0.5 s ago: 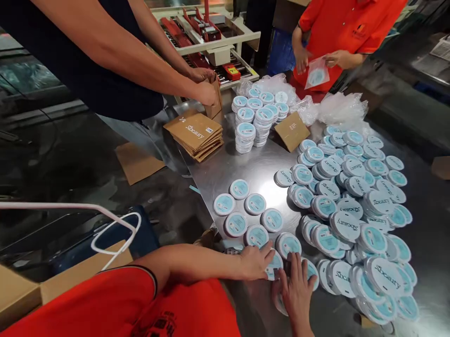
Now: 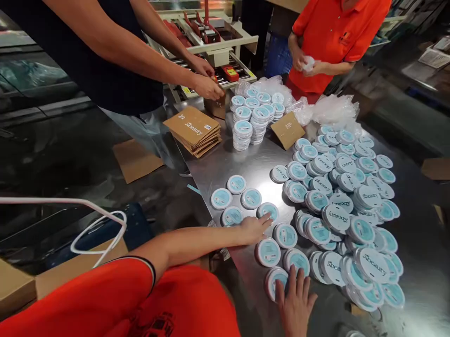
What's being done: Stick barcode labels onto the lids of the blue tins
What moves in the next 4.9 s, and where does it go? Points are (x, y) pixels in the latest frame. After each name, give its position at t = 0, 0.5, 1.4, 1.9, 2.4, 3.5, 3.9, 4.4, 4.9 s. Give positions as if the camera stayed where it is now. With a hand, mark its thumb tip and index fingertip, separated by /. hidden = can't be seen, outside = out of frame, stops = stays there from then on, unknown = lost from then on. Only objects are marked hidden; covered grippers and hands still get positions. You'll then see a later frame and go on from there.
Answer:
barcode label strip: hidden hidden (209, 207) (203, 216) hidden (220, 206) (206, 204) (212, 205) (232, 192)
left hand: (266, 242)/(270, 222) (263, 244)/(257, 238) (209, 212)/(205, 214) (206, 214)/(207, 215) unknown
right hand: (280, 282)/(296, 268) (279, 236)/(281, 227) (207, 212)/(214, 209) (204, 210)/(209, 217) (219, 198)/(225, 206) (223, 201)/(227, 206) (208, 197)/(212, 204) (218, 196)/(221, 205) unknown

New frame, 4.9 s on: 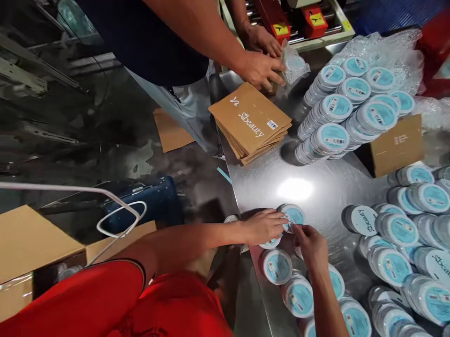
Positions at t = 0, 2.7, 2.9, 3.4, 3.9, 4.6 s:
barcode label strip: (284, 227) (306, 255) (301, 269) (272, 292) (254, 290) (270, 275)
left hand: (279, 237)/(277, 234) (302, 260)/(300, 266) (307, 267)/(303, 267) (275, 294)/(278, 288) (262, 296)/(257, 287) (262, 283)/(261, 286)

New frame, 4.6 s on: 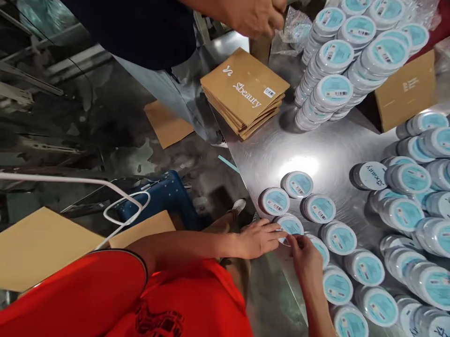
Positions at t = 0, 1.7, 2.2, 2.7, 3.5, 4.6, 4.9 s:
barcode label strip: (283, 238) (292, 305) (304, 261) (304, 259) (319, 291) (322, 260) (335, 244)
left hand: (275, 245)/(275, 248) (300, 311)/(298, 297) (302, 284)/(298, 283) (301, 275)/(302, 276) (335, 291)/(320, 284) (326, 267)/(323, 261) (330, 252)/(327, 249)
right hand: (289, 233)/(289, 241) (310, 313)/(300, 305) (323, 266)/(320, 268) (319, 259)/(317, 264) (332, 302)/(324, 289) (356, 261)/(349, 265) (345, 241)/(342, 250)

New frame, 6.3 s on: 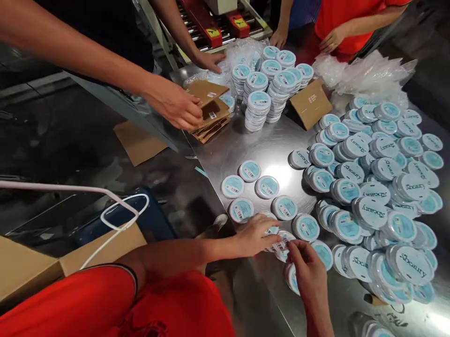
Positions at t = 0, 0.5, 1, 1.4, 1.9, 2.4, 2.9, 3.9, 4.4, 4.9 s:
barcode label strip: (280, 245) (279, 272) (276, 275) (284, 260) (299, 234) (299, 234) (301, 235) (276, 270) (283, 262) (280, 257)
left hand: (280, 239)/(279, 233) (279, 273)/(279, 274) (286, 275)/(277, 269) (290, 258)/(285, 256) (293, 240)/(295, 243) (294, 241)/(295, 239) (296, 245)/(299, 244) (285, 269)/(277, 267) (276, 275)/(275, 272) unknown
right hand: (290, 241)/(288, 247) (286, 272)/(287, 276) (287, 277)/(281, 277) (302, 254)/(296, 262) (312, 232)/(312, 240) (311, 232)/(313, 241) (310, 232)/(311, 237) (291, 268)/(287, 270) (300, 250)/(300, 254) (299, 248)/(297, 252)

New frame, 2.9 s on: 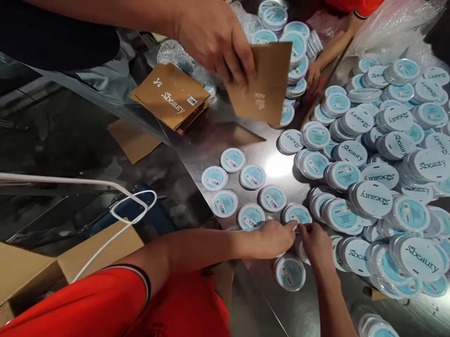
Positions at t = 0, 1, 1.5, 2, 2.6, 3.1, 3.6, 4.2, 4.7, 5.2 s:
barcode label strip: (292, 227) (258, 268) (271, 256) (268, 252) (264, 246) (264, 247) (260, 259) (262, 293) (275, 292) (282, 281)
left hand: (284, 239)/(289, 237) (268, 267)/(260, 264) (262, 270)/(263, 267) unknown
right hand: (301, 224)/(303, 229) (273, 267)/(271, 267) (286, 245)/(288, 249) (285, 244)/(285, 246) (271, 242)/(273, 251) (272, 241)/(273, 249) (277, 259)/(279, 261) (270, 297)/(268, 295) (294, 283)/(294, 289) (292, 278)/(292, 288)

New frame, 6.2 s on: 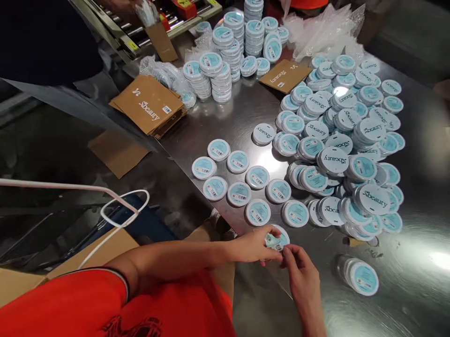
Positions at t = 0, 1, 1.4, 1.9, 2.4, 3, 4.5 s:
barcode label strip: (274, 247) (288, 228) (292, 223) (295, 229) (290, 243) (225, 245) hidden
round blue tin: (215, 188) (215, 188) (215, 188) (215, 188) (215, 188) (215, 188) (217, 149)
right hand: (284, 246)/(281, 254) (302, 215)/(304, 223) (299, 215)/(303, 223) (299, 216)/(300, 222) (299, 218)/(308, 220) (270, 191)/(284, 174) (208, 151)/(217, 132)

